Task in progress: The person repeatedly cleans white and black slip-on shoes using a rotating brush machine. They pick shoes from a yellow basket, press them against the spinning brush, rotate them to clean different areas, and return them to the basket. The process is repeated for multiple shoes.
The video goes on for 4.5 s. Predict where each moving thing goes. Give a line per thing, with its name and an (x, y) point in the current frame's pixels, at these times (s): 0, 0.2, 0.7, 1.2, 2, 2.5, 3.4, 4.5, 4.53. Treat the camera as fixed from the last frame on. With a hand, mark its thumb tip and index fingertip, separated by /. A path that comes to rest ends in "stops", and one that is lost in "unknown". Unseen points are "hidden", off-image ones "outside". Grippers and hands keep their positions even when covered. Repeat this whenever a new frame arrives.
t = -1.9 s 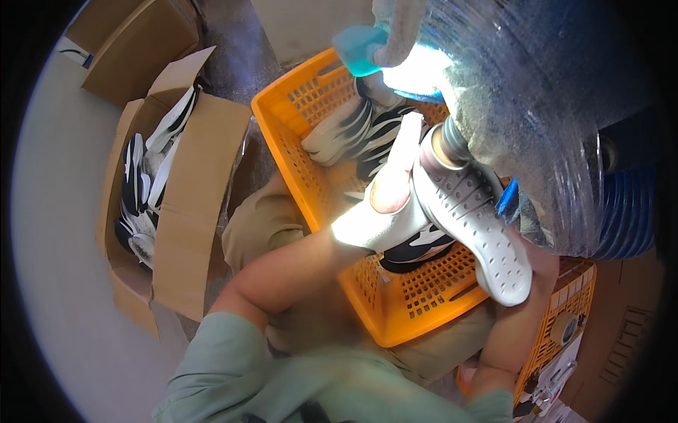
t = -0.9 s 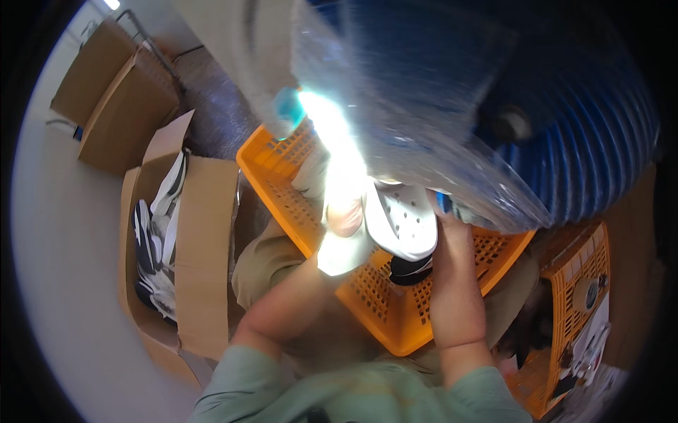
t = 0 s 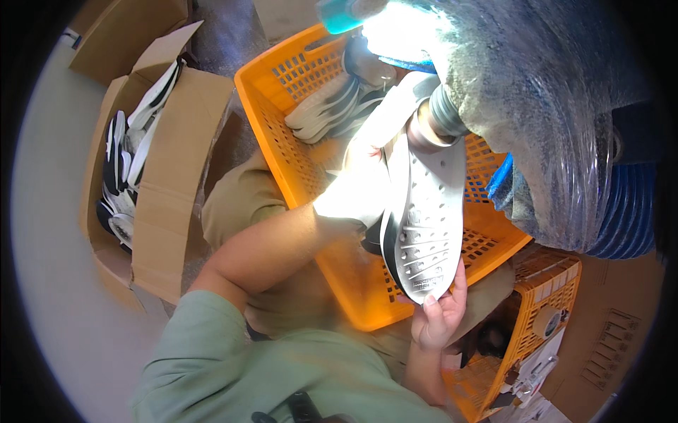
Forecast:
white and black shoe sole: (428, 211) (427, 195) (411, 123) (383, 104) (420, 120) (349, 123) (330, 108) (105, 218) (105, 218)
left hand: (406, 114)/(423, 102) (414, 122)/(421, 102) (374, 56)/(386, 47) (324, 53)/(345, 53) (384, 74)/(392, 66) (260, 65)/(303, 52) (239, 72)/(283, 51) (338, 95)/(339, 84) (361, 114)/(357, 95)
right hand: (430, 296)/(453, 257) (440, 272)/(462, 223) (449, 176)/(450, 141) (409, 180)/(421, 137) (439, 187)/(455, 148) (406, 196)/(408, 161) (411, 190)/(399, 163) (418, 190)/(420, 183) (422, 190)/(421, 185)

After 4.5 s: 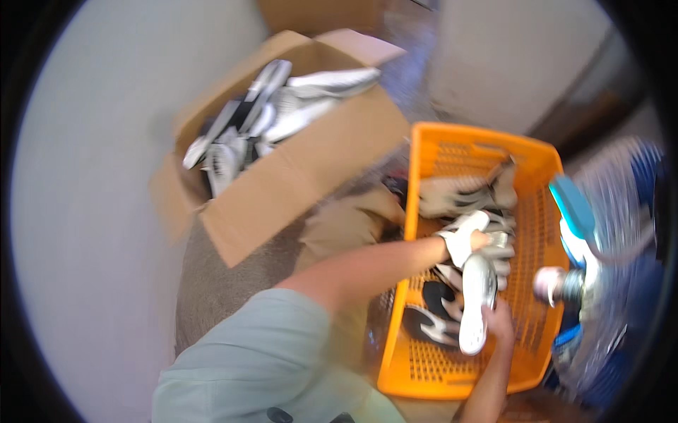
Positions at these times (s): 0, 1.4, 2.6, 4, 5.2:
white and black shoe sole: (477, 301) (527, 323) (504, 329) (521, 316) (516, 228)
left hand: (493, 232)/(494, 213) (535, 240)/(553, 266) (522, 254)/(545, 264) (527, 251)/(541, 250) (525, 187)/(523, 179)
right hand: (482, 307)/(483, 302) (531, 326)/(540, 296) (531, 335)/(548, 315) (516, 371)/(533, 362) (518, 300)/(526, 279)

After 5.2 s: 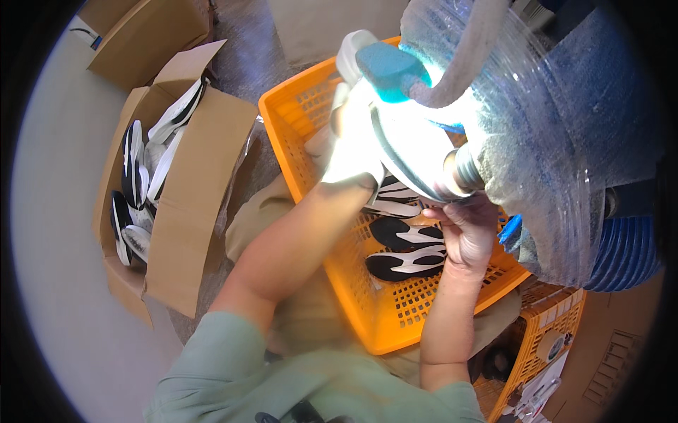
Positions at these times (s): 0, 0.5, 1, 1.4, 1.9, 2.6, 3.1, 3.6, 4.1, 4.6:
white and black shoe sole: (408, 132) (399, 170) (444, 239) (436, 170) (243, 105) (122, 214) stops
white and black shoe sole: (406, 233) (406, 233) (406, 233) (406, 233) (407, 232) (423, 210) (434, 204) (428, 212) (469, 225) (468, 232)
left hand: (379, 87)/(378, 79) (371, 116)/(394, 118) (412, 141)/(437, 138) (388, 91)/(409, 80) (147, 100)/(185, 51) (408, 176)/(407, 176) (388, 107)/(428, 120) (376, 105)/(418, 120) (416, 135)/(457, 145) (419, 138)/(469, 158)
right hand: (447, 208)/(447, 179) (414, 255)/(440, 210) (473, 339)/(484, 289) (473, 262)/(467, 214) (425, 240)/(428, 229) (441, 242)/(452, 227) (471, 263)/(472, 237) (470, 243)/(465, 205) (480, 203)/(468, 159) (486, 224)/(479, 188)

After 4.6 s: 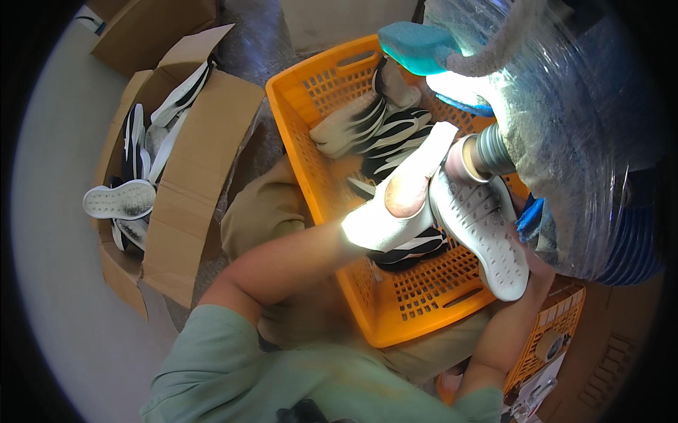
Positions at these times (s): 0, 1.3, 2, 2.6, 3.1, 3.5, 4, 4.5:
white and black shoe sole: (480, 224) (434, 226) (467, 178) (451, 233) (464, 181) (427, 122) (400, 123) (181, 121)
left hand: (435, 124)/(484, 148) (388, 146)/(409, 142) (453, 140)/(469, 130) (440, 161)/(456, 136) (448, 120)/(446, 105) (413, 77)/(422, 72) (363, 82)/(384, 83) (208, 76)/(235, 60)
right hand: (496, 217)/(489, 181) (479, 186)/(484, 165) (528, 183)/(527, 165) (448, 315)/(475, 275) (490, 242)/(486, 208) (465, 200)/(467, 168) (429, 210)/(437, 167) (441, 250)/(440, 231)

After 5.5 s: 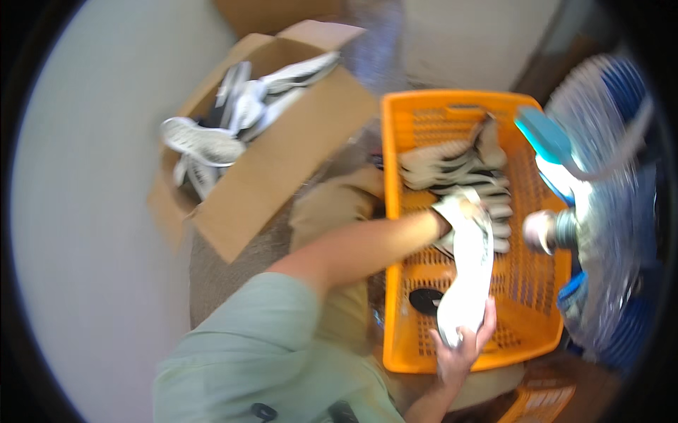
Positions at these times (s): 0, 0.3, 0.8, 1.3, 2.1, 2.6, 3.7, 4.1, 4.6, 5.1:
white and black shoe sole: (468, 275) (506, 249) (504, 249) (531, 279) (522, 288) (514, 290) (523, 245) (519, 286) (511, 269) (517, 200)
left hand: (486, 212)/(491, 211) (488, 150)/(516, 167) (491, 140)/(526, 170) (524, 189)/(549, 214) (529, 192)/(551, 230) (521, 218)/(540, 221) (528, 216)/(539, 208) (518, 199)/(536, 207) (520, 208)/(534, 200) (516, 147)/(524, 144)
right hand: (436, 334)/(464, 321) (509, 312)/(517, 297) (519, 301)/(525, 275) (536, 276)/(540, 239) (528, 304)/(545, 279) (536, 302)/(547, 280) (570, 259)/(572, 245) (505, 357)/(527, 340) (497, 330)/(521, 295) (519, 264)/(529, 238)

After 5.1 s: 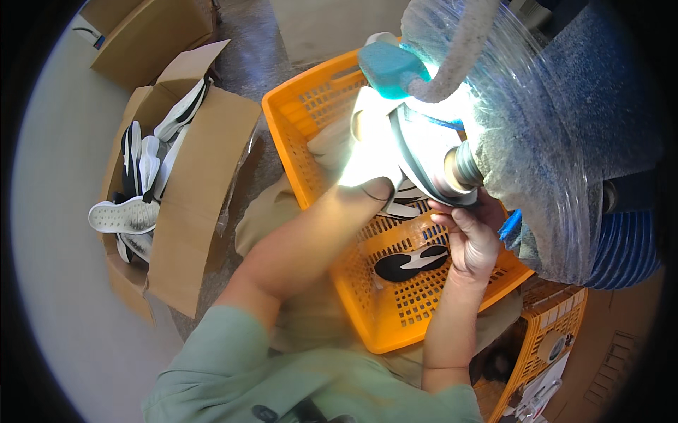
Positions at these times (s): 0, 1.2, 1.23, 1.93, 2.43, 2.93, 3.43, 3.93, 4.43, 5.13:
white and black shoe sole: (426, 143) (432, 153) (432, 152) (436, 222) (321, 109) (151, 121) stops
white and black shoe sole: (411, 262) (411, 262) (411, 262) (411, 262) (411, 262) (419, 263) (428, 238) (441, 218) (415, 209) (451, 242)
left hand: (396, 90)/(409, 81) (407, 101)/(420, 94) (405, 96)/(417, 91) (364, 128)/(398, 142) (256, 107)/(291, 84) (365, 113)/(396, 121) (411, 187)/(410, 189) (376, 115)/(411, 118) (358, 100)/(401, 111) (402, 142)/(470, 163)
right hand: (454, 209)/(457, 177) (454, 219)/(464, 183) (453, 213)/(463, 178) (511, 288)/(506, 256) (411, 207)/(410, 201) (437, 262)/(444, 247) (444, 275)/(455, 258) (485, 260)/(488, 238) (474, 244)/(474, 214) (471, 198)/(469, 159)

